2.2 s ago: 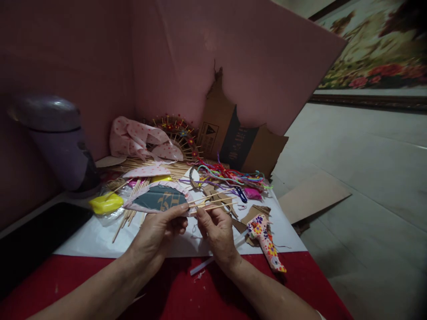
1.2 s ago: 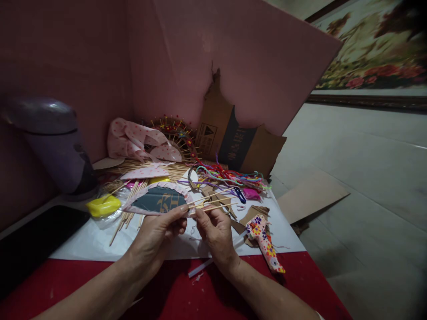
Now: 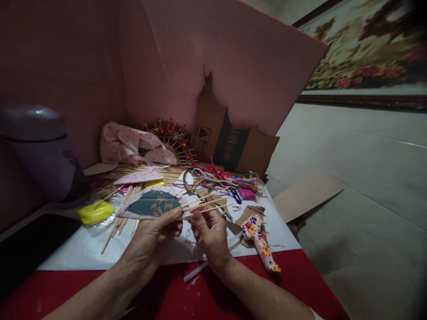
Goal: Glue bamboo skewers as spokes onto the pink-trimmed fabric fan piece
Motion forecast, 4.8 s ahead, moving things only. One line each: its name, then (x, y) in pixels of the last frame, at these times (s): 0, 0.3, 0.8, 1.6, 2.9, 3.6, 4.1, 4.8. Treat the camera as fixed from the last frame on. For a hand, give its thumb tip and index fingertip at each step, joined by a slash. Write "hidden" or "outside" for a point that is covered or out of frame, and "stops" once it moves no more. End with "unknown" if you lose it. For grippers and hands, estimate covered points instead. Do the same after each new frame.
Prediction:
left hand: (183, 210)/(184, 212) (183, 210)/(183, 212) (186, 212)/(183, 213) (186, 209)/(187, 214) (176, 202)/(173, 202) (173, 201)/(167, 200) (179, 205)/(174, 199) (178, 205)/(175, 203)
right hand: (196, 211)/(194, 215) (206, 204)/(200, 212) (204, 205)/(202, 213) (197, 214)/(193, 213) (192, 218)/(192, 218) (184, 226)/(187, 240) (185, 228)/(186, 206) (197, 227)/(194, 207)

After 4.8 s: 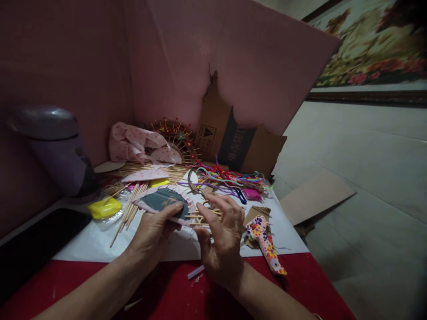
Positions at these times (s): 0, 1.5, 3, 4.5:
pink-trimmed fan piece with skewer spokes: (167, 202) (169, 204) (186, 217) (186, 220)
floral hot glue gun: (262, 236) (259, 234) (249, 249) (237, 258)
left hand: (182, 203)/(179, 200) (181, 203)/(180, 200) (195, 212)/(196, 222) (196, 215)/(189, 228)
right hand: (201, 225)/(198, 206) (259, 237)/(258, 218) (244, 279)/(233, 265) (227, 278)/(213, 262)

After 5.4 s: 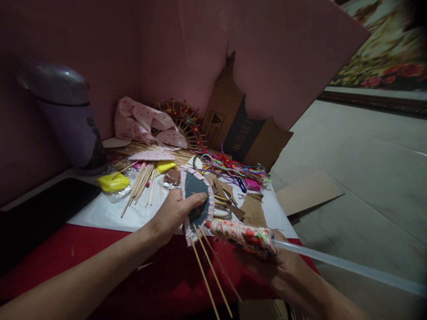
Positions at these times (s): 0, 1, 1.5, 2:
right hand: (239, 250)/(236, 242) (240, 252)/(227, 234) (241, 256)/(234, 232) unknown

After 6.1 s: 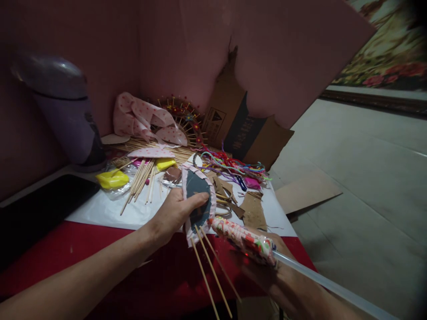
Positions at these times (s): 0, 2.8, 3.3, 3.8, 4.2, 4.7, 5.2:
floral hot glue gun: hidden (248, 248) (259, 221) (264, 206) (258, 210) (260, 204) (260, 204)
left hand: (210, 194)/(203, 207) (207, 192)/(198, 203) (207, 193)/(196, 204) (203, 188)/(198, 200) (201, 186)/(193, 198) (205, 192)/(206, 201) (200, 190)/(203, 197)

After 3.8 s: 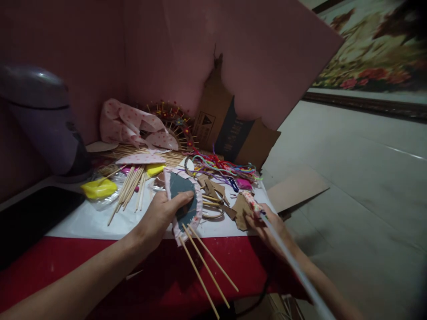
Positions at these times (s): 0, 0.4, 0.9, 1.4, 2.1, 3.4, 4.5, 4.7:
pink-trimmed fan piece with skewer spokes: (183, 199) (182, 197) (183, 208) (180, 208) (179, 198) (185, 190) stops
bamboo skewer: hidden hidden hidden hidden (213, 147) (258, 222) (222, 216) (221, 217)
left hand: (193, 193)/(188, 205) (190, 191)/(183, 203) (193, 198)/(195, 206) (187, 196)/(191, 202) (187, 187)/(190, 192) (200, 195)/(200, 197) stops

